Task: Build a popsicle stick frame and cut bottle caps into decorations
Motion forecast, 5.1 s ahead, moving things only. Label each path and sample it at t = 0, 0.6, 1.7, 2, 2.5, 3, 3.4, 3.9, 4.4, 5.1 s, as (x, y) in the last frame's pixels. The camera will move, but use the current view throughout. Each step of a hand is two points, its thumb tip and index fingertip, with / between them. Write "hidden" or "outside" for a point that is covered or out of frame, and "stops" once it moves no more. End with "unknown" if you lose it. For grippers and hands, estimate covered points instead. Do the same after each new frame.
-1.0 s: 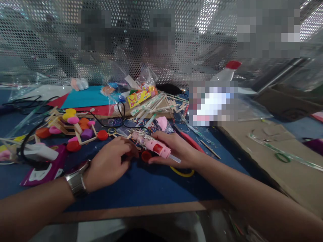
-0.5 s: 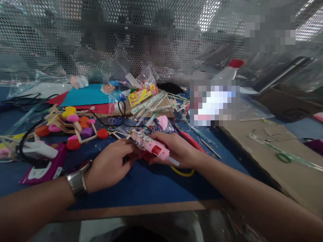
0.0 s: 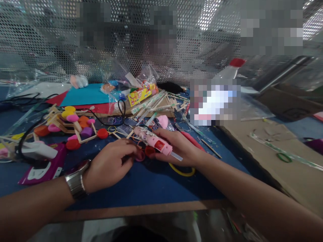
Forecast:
pink hot glue gun: (154, 141) (155, 147) (154, 150) (154, 150) (157, 138) (155, 137) (172, 123) (174, 123) (173, 131) (171, 136)
orange bottle cap: hidden hidden hidden hidden (133, 153) (133, 146) (133, 142) (130, 136) (132, 137) (135, 142)
left hand: (131, 154)/(140, 160) (132, 152)/(140, 158) (132, 154)/(137, 161) (133, 154)/(137, 160) (133, 154)/(139, 156) (138, 152)/(133, 140) (137, 148)/(125, 132) (133, 140)/(126, 131) (135, 141)/(131, 132) (137, 150)/(133, 137)
right hand: (150, 156)/(154, 144) (151, 158)/(153, 147) (151, 158)/(153, 150) (151, 159)/(153, 150) (151, 153)/(157, 142) (151, 151)/(157, 141) (163, 129)/(160, 137) (163, 131)/(166, 134) (160, 143)/(150, 131) (156, 151)/(148, 138)

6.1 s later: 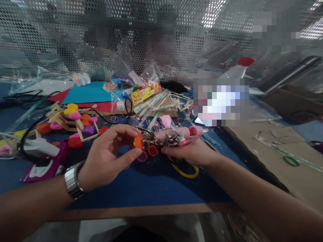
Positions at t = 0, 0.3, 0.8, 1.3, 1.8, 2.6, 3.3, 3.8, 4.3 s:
left hand: (141, 150)/(137, 138) (141, 150)/(137, 138) (141, 150)/(137, 137) (140, 149)/(137, 136) (140, 149)/(137, 135) (139, 147)/(135, 134) (138, 146)/(134, 133) stops
right hand: (159, 151)/(153, 143) (159, 152)/(153, 144) (160, 154)/(152, 145) (160, 154)/(150, 147) stops

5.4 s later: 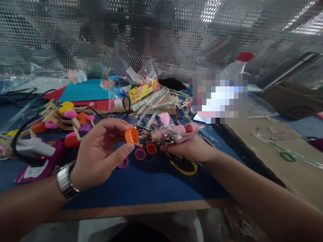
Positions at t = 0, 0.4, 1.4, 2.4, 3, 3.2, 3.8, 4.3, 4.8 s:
orange bottle cap: (132, 136) (132, 136) (133, 137) (133, 139) (134, 140) (134, 139) (135, 141) stops
left hand: (133, 144)/(130, 130) (135, 144)/(130, 131) (136, 144)/(130, 132) (136, 147)/(131, 133) (138, 148)/(132, 134) (137, 148)/(132, 134) (138, 150)/(134, 135) stops
right hand: (157, 149)/(148, 142) (158, 148)/(150, 141) (159, 147)/(148, 137) stops

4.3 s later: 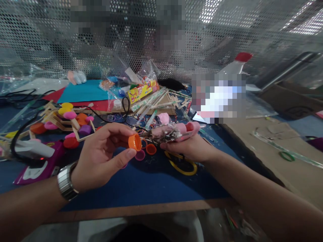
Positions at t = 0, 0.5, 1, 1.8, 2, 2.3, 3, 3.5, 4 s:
left hand: (138, 151)/(134, 137) (139, 151)/(134, 138) (139, 151)/(136, 138) (140, 151)/(137, 138) (140, 151)/(138, 138) stops
right hand: (157, 146)/(148, 137) (157, 146)/(148, 137) (157, 146)/(149, 138) (157, 146)/(149, 137) (157, 146)/(149, 138) (158, 147)/(150, 138) (158, 146)/(149, 139) (158, 148)/(149, 141) (159, 152)/(152, 148)

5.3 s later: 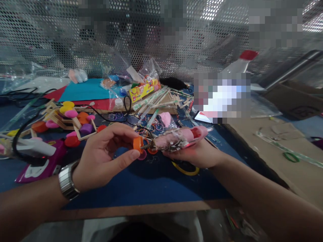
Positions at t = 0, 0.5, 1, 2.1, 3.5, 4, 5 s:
orange bottle cap: (138, 145) (138, 143) (136, 141) (133, 140) (134, 142) (136, 145) (139, 148)
left hand: (141, 152)/(141, 138) (140, 149)/(140, 137) (140, 147)/(137, 135) (135, 145)/(134, 132) (136, 148)/(133, 135) (138, 151)/(137, 138) (142, 154)/(144, 142)
right hand: (161, 155)/(151, 150) (161, 155)/(148, 148) (161, 155)/(150, 149) (162, 154)/(151, 147) (161, 149)/(151, 142) (160, 147)/(150, 138) (162, 149)/(153, 142)

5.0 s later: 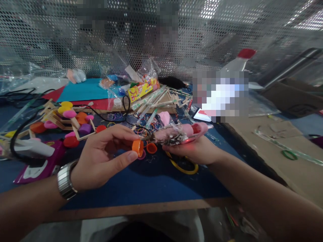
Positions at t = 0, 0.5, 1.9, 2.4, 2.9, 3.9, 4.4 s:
pink hot glue gun: (178, 134) (178, 138) (177, 121) (180, 121) (176, 120) (173, 127) (169, 126)
orange bottle cap: (138, 148) (138, 147) (144, 161) (144, 150) (146, 155) (146, 156) (148, 160)
orange bottle cap: (151, 148) (151, 148) (160, 133) (163, 138) (162, 132) (156, 137) (157, 136)
left hand: (141, 154)/(142, 141) (140, 153)/(141, 141) (143, 169)/(148, 159) (146, 158)/(144, 145) (149, 161)/(148, 151) (149, 162)/(149, 150) (147, 168)/(148, 155)
right hand: (161, 148)/(151, 142) (161, 154)/(153, 150) (156, 138)/(154, 127) (158, 144)/(160, 133) (158, 131)/(162, 128) (156, 147)/(152, 133) (153, 150)/(150, 132)

